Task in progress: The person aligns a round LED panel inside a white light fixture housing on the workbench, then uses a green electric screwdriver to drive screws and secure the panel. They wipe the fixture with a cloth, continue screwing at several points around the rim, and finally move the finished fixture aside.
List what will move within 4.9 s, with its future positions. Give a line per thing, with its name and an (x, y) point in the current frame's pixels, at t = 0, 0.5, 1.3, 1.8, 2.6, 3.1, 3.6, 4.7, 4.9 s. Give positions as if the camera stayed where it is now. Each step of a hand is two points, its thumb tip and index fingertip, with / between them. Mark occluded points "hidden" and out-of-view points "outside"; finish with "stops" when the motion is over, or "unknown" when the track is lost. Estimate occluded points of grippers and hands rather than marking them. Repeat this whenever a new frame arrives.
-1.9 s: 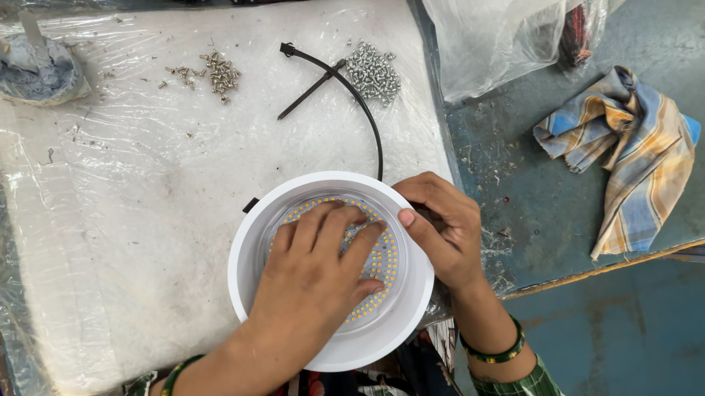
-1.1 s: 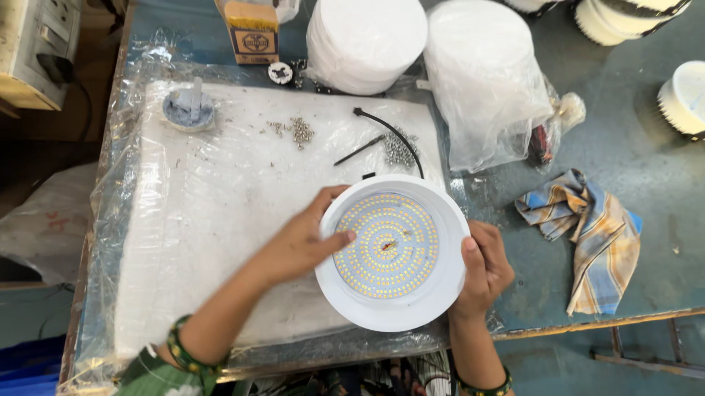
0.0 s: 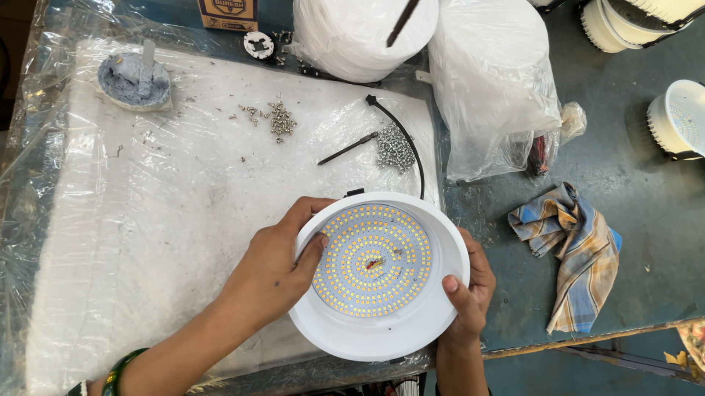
white round light fixture housing: (379, 276) (381, 264) (387, 263) (386, 263) (389, 265) (388, 265) (386, 264) (383, 256) (382, 255)
left hand: (322, 238)/(332, 208) (337, 218)/(343, 202) (344, 221)/(350, 198) (345, 219)/(348, 194) (347, 224)/(350, 197) (348, 224)/(351, 197) (346, 223)/(349, 198) (337, 211)/(337, 197) (335, 211)/(337, 198)
right hand: (451, 280)/(448, 233) (409, 275)/(441, 237) (353, 294)/(362, 233) (350, 290)/(363, 232) (352, 292)/(363, 231) (350, 293)/(363, 231) (351, 297)/(367, 241) (349, 288)/(349, 229) (348, 290)/(350, 232)

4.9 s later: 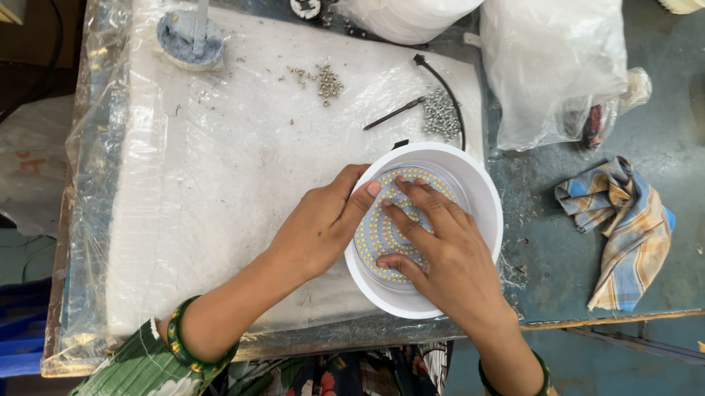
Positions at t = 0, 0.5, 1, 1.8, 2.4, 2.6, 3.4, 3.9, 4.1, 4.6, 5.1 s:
white round light fixture housing: (424, 230) (395, 239) (384, 234) (382, 232) (365, 226) (358, 215) (367, 237) stops
round LED panel: (408, 225) (386, 235) (378, 231) (379, 233) (362, 222) (352, 216) (360, 233) stops
left hand: (373, 186)/(371, 174) (350, 172)/(337, 139) (379, 221)/(386, 215) (368, 213)/(382, 204) (384, 154)/(383, 152) (383, 135)/(385, 135) (370, 131)/(379, 125) (392, 172)/(393, 141) (393, 174)/(397, 139) (393, 176)/(403, 144) (399, 178)/(410, 140)
right hand: (383, 265)/(386, 208) (451, 234)/(451, 205) (439, 234)/(452, 197) (436, 242)/(426, 209) (358, 270)/(372, 269) (356, 253)/(361, 253) unknown

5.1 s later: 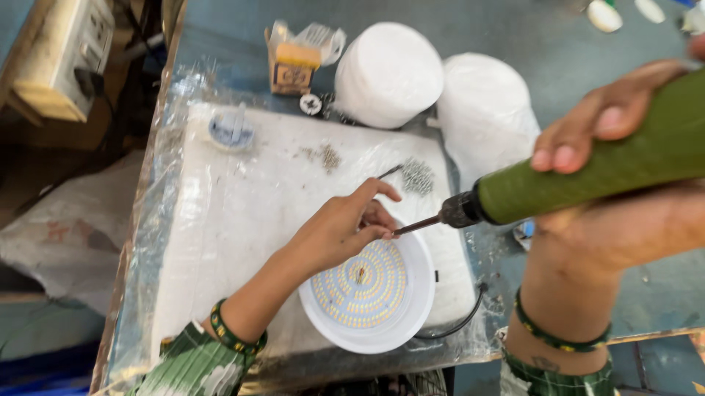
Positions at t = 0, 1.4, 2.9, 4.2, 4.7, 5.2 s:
green electric screwdriver: (589, 165) (563, 177) (543, 167) (513, 166) (563, 190) (595, 191)
left hand: (387, 232)/(393, 201) (375, 248)/(393, 222) (371, 260)/(376, 254) stops
right hand: outside/(630, 108) (661, 230)/(539, 151) (631, 215)/(520, 140) (613, 203)/(503, 144) (701, 211)/(585, 162) outside/(567, 158)

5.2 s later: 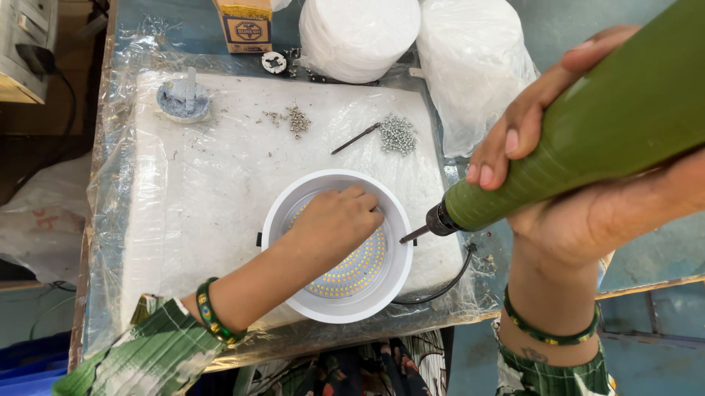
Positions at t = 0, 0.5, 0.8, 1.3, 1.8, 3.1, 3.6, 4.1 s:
green electric screwdriver: (584, 132) (595, 158) (608, 175) (604, 182) (602, 182) (575, 221) (568, 221) (558, 224)
left hand: (359, 228)/(364, 226) (367, 250)/(363, 238) (378, 248)/(376, 222) (381, 245)/(382, 217) (381, 243)/(384, 216) (370, 256)/(394, 233) (373, 255)/(395, 238) (341, 273)/(374, 234)
right hand: outside/(559, 97) outside/(601, 107) outside/(652, 102) outside/(657, 123) outside/(632, 162) outside/(558, 197) outside/(549, 194) outside/(533, 203)

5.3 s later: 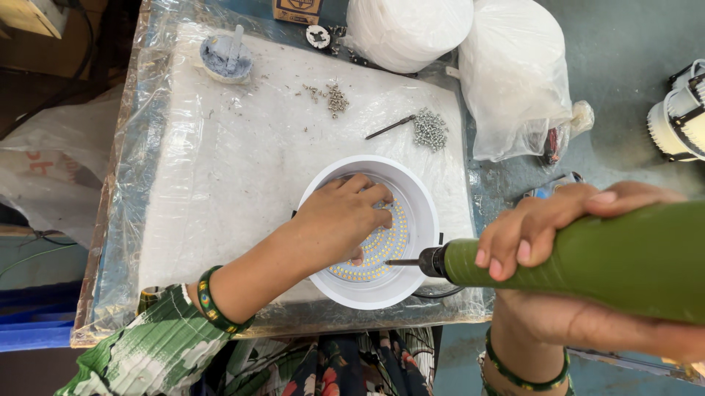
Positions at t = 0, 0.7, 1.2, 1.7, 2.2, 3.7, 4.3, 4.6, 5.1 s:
green electric screwdriver: (578, 256) (580, 303) (571, 299) (571, 306) (572, 310) (552, 284) (557, 292) (559, 299) (555, 294)
left hand: (351, 261)/(386, 226) (351, 262)/(386, 227) (351, 264)/(387, 228) (351, 280)/(387, 226) (354, 272)/(388, 231) (363, 275)/(389, 237) (364, 271)/(389, 238) (372, 259)/(389, 241) (369, 258)/(391, 241)
right hand: outside/(586, 234) outside/(638, 276) (666, 357)/(597, 286) (640, 380)/(620, 287) (643, 267)/(567, 311) (587, 270)/(552, 278) (576, 288)/(582, 285) (587, 309)/(596, 308) (593, 289)/(587, 289)

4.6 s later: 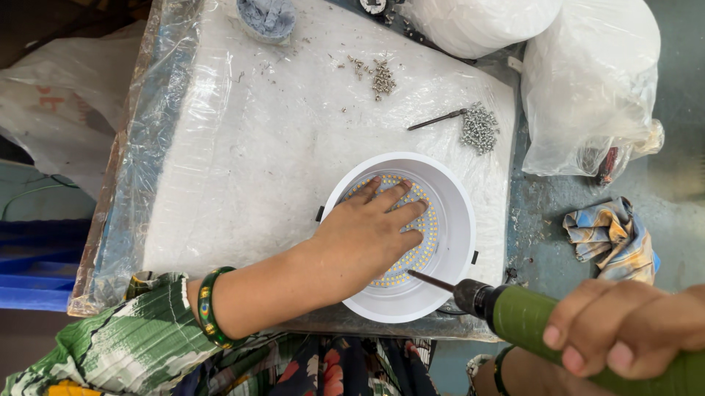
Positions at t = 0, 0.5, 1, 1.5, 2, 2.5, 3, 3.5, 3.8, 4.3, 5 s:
white round light fixture housing: (399, 238) (398, 235) (389, 229) (389, 229) (389, 229) (379, 238) (389, 253) (385, 247) (380, 245) (381, 245) (365, 233)
round LED panel: (383, 231) (385, 229) (379, 225) (379, 225) (379, 225) (375, 228) (384, 237) (382, 234) (376, 233) (377, 233) (363, 228)
green electric screwdriver: (595, 339) (601, 340) (649, 329) outside outside hidden hidden hidden hidden hidden hidden
left hand: (391, 254)/(411, 237) (387, 252)/(413, 237) (394, 262)/(408, 251) (400, 224)/(399, 215) (328, 126)/(321, 120) (374, 172)/(374, 128) (366, 204)/(389, 176) (395, 192)/(397, 169) (386, 186)/(390, 170) (384, 186)/(389, 170) (367, 180)/(372, 151)
right hand: (629, 358)/(636, 357) (653, 347)/(640, 341) outside outside (672, 198)/outside (434, 249)/(442, 227) (417, 251)/(437, 222) (417, 247)/(439, 215) (414, 243)/(435, 213) (414, 244)/(434, 215) (458, 261)/(484, 237)

